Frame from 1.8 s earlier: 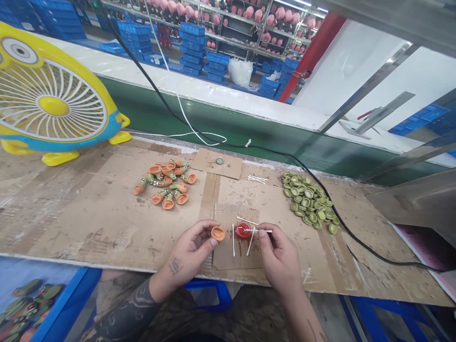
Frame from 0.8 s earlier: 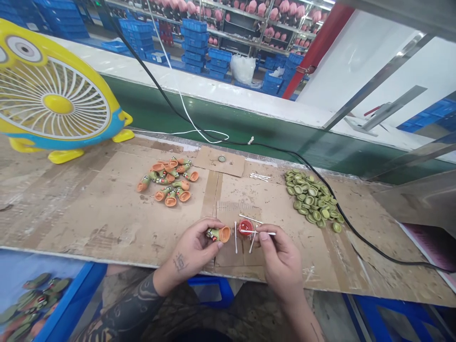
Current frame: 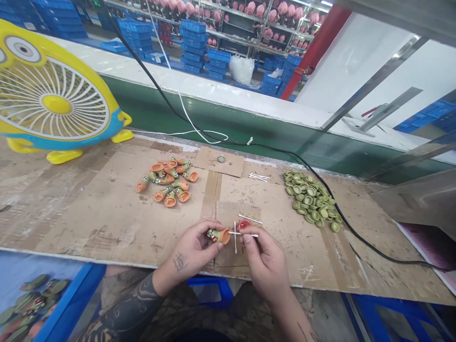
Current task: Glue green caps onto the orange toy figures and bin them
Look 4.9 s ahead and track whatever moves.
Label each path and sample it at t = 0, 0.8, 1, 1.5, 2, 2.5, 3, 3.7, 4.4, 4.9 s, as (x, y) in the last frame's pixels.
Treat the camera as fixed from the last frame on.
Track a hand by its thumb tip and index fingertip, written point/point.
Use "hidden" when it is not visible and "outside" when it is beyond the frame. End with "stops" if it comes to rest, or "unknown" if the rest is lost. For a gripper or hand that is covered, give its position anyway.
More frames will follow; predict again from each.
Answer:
orange and green toy figure: (219, 236) (215, 230) (216, 229) (217, 233) (216, 234) (214, 233) (214, 232) (214, 231) (223, 260) (209, 258)
green cap: hidden hidden hidden hidden hidden hidden (310, 217) (289, 231) (243, 267) (284, 252)
white cotton swab: (243, 234) (252, 227) (258, 229) (240, 233) (256, 231) (257, 237) stops
left hand: (224, 243)/(224, 231) (220, 235)/(218, 226) (220, 236)/(219, 227) (223, 239)/(221, 234) (219, 236)/(219, 238) (219, 235)/(218, 235) (217, 234)/(217, 230) (220, 233)/(218, 230) (232, 275)/(226, 255) (217, 268)/(212, 251)
right hand: (246, 237)/(238, 236) (254, 226)/(248, 228) (260, 228)/(253, 229) (243, 230)/(237, 234) (258, 233)/(252, 232) (258, 239)/(254, 238) (300, 218)/(299, 213) (294, 231)/(291, 226) (243, 280)/(244, 264) (286, 245)/(289, 249)

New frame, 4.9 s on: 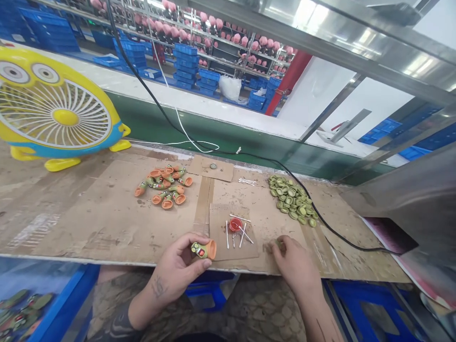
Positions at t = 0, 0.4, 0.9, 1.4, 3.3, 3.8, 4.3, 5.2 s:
orange and green toy figure: (204, 250) (227, 258) (231, 266) (232, 277) hidden hidden hidden hidden
orange and green toy figure: (141, 189) (141, 189) (141, 189) (141, 189) (141, 189) (141, 189) (145, 193) (215, 231)
green cap: (271, 247) (261, 256) (244, 261) (244, 268) hidden hidden hidden hidden
white cotton swab: (245, 235) (245, 235) (245, 235) (245, 235) (243, 235) (259, 233) (266, 236) (243, 225)
left hand: (212, 258)/(207, 244) (232, 271)/(229, 253) (233, 270)/(235, 262) (235, 278)/(241, 272) unknown
right hand: (273, 240)/(276, 245) (264, 248)/(259, 257) (245, 258)/(241, 264) (238, 267)/(245, 275) (248, 240)/(249, 233) (259, 241)/(256, 239) (264, 239)/(262, 238) (244, 224)/(239, 228)

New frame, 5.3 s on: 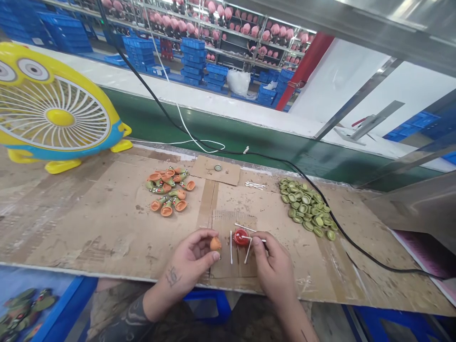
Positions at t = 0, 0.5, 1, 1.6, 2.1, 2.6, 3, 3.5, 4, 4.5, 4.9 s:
orange and green toy figure: (215, 245) (219, 253) (219, 254) (219, 249) (220, 251) (217, 245) (214, 245) (214, 248) (214, 249) (212, 242) (212, 242)
white cotton swab: (254, 238) (238, 255) (241, 250) (248, 239) (239, 252) (253, 239) (249, 238) (238, 250) (238, 245) (248, 238) (244, 242)
left hand: (221, 253)/(217, 236) (219, 256)/(222, 246) (220, 258)/(223, 248) (218, 251)/(220, 239) (220, 253)/(221, 244) (216, 245)/(218, 239) (216, 250)/(215, 233) (216, 255)/(218, 242) (219, 257)/(221, 243) (218, 251)/(215, 238) (217, 247)/(215, 238)
right hand: (256, 239)/(249, 240) (242, 252)/(234, 258) (244, 248)/(237, 253) (249, 237)/(243, 240) (243, 251)/(237, 254) (254, 237)/(249, 241) (250, 238)/(245, 240) (242, 250)/(235, 252) (242, 245)/(235, 247) (250, 236)/(244, 238) (249, 241)/(241, 245)

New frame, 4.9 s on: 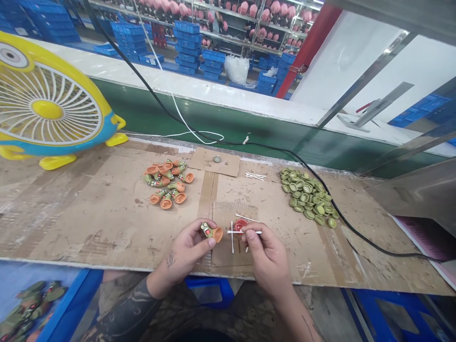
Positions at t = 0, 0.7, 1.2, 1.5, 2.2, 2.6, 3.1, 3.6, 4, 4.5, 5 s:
orange and green toy figure: (212, 233) (212, 233) (212, 232) (211, 231) (211, 231) (211, 232) (210, 232) (213, 236) (232, 270) (235, 300) (219, 323)
green cap: hidden hidden hidden (293, 203) (286, 218) (281, 229) (277, 236) (284, 238) (257, 277) (252, 297) (240, 316)
left hand: (218, 237)/(216, 229) (215, 236)/(215, 235) (215, 234)/(215, 232) (215, 234)/(214, 231) (214, 235)/(213, 228) (215, 235)/(213, 229) (215, 236)/(214, 230) (216, 243)/(214, 232) (239, 285)/(239, 266) (243, 307)/(245, 293) outside/(224, 313)
right hand: (249, 231)/(242, 235) (257, 230)/(250, 231) (275, 234)/(273, 224) (290, 206)/(292, 197) (284, 234)/(278, 230) (286, 237)/(279, 222) (280, 242)/(277, 232) (284, 242)/(276, 233) (251, 288)/(255, 269) (245, 312)/(254, 299) outside/(234, 315)

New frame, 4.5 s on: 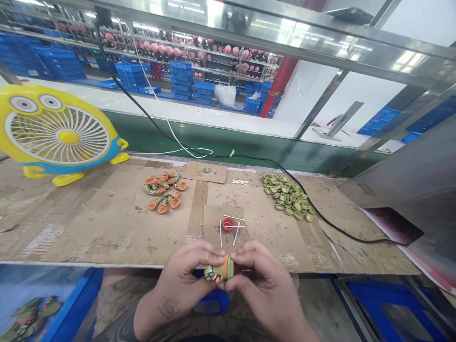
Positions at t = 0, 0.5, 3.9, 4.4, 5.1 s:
orange and green toy figure: (217, 271) (203, 282) hidden hidden hidden
green cap: (230, 268) (218, 276) hidden hidden hidden
left hand: (225, 279)/(225, 265) (217, 298)/(207, 278) (130, 208)/(134, 207) (129, 202)/(131, 205) (156, 216)/(160, 210)
right hand: (224, 279)/(230, 267) (212, 295)/(213, 273) unknown

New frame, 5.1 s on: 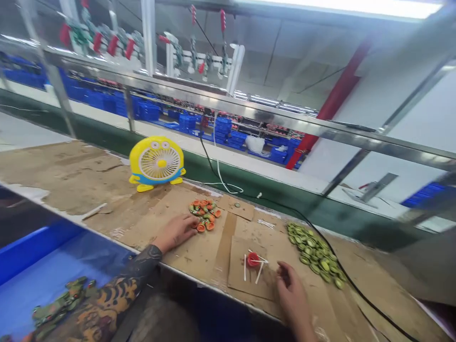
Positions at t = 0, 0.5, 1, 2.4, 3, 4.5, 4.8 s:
orange and green toy figure: hidden (204, 238) (228, 256) (235, 269) (234, 263) (229, 256) (230, 256)
white cotton swab: (259, 261) (259, 263) (260, 263) (248, 265) (263, 258) (265, 259) (263, 262)
left hand: (196, 232)/(199, 228) (205, 241)/(202, 232) (233, 258)/(227, 252) (236, 268)/(239, 265) (235, 268)/(239, 258) (233, 261)/(235, 249) (234, 261)/(231, 253)
right hand: (277, 275)/(278, 266) (260, 262)/(255, 263) (262, 263)/(256, 262) (254, 262)/(250, 266) (267, 260)/(263, 259) (270, 259)/(266, 259) (265, 261)/(262, 263)

